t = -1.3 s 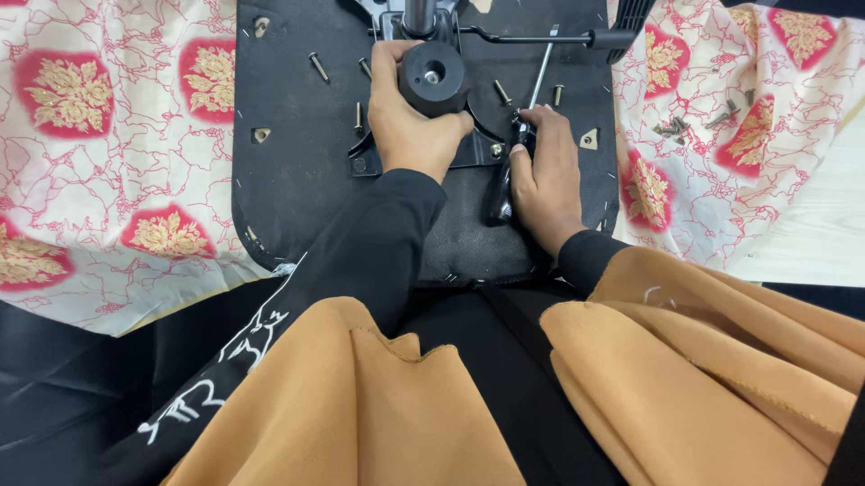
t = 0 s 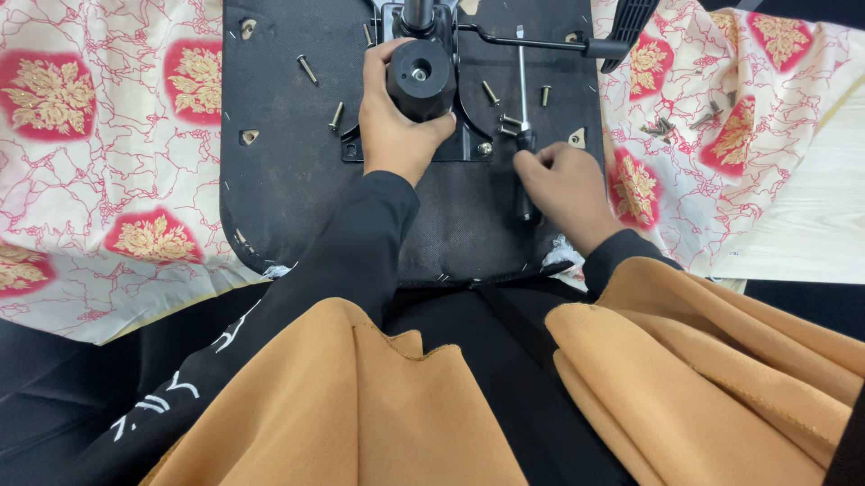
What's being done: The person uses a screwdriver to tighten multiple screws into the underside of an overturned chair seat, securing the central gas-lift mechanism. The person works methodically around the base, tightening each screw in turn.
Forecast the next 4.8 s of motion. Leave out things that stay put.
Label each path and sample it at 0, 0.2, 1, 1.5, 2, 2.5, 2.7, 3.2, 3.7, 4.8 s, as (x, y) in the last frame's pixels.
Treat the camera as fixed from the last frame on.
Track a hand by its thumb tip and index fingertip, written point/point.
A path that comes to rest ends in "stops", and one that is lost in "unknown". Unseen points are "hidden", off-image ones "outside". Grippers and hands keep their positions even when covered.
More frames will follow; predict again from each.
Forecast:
black-handled flathead screwdriver: (524, 128) (567, 145) (592, 213) (584, 223) (580, 233) (588, 228) (600, 218) (580, 230) (572, 236) (569, 237)
silver screw: (510, 131) (510, 131) (504, 145) (505, 151) stops
silver screw: hidden (527, 146) (527, 146) (527, 146) (527, 146) (509, 150) (522, 135) (501, 128) stops
right hand: (525, 159)/(535, 175) (580, 177)/(579, 178) (616, 244)/(608, 215) (629, 260)/(613, 262) (634, 261)/(615, 271) (655, 271)/(642, 266) (641, 268)/(634, 254) (631, 265)/(625, 243) (628, 271)/(626, 248) (626, 272)/(623, 248)

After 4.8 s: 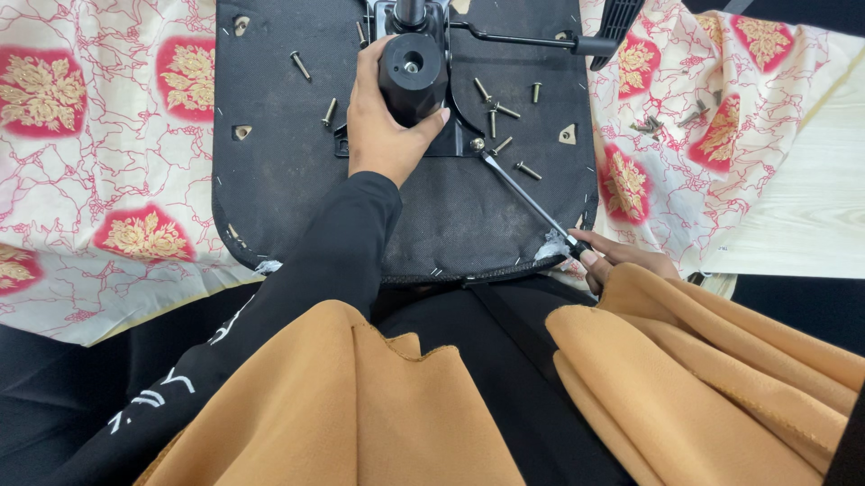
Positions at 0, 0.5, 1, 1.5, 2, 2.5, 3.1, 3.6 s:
black-handled flathead screwdriver: (561, 231) (562, 234) (564, 231) (562, 228) (564, 231) (582, 194) (561, 127) (537, 132)
left hand: (444, 111)/(396, 42) (444, 111)/(396, 42) (442, 109)/(394, 39) (443, 109)/(397, 37) (443, 108)/(395, 38) (435, 131)/(391, 76) (470, 148)/(480, 131) (469, 142)/(483, 128)
right hand: (617, 265)/(614, 242) (617, 270)/(616, 246) (615, 268)/(614, 243) (611, 266)/(612, 240) (611, 266)/(611, 238) (592, 219)/(592, 193) (552, 175)/(583, 135) (589, 156)/(599, 133)

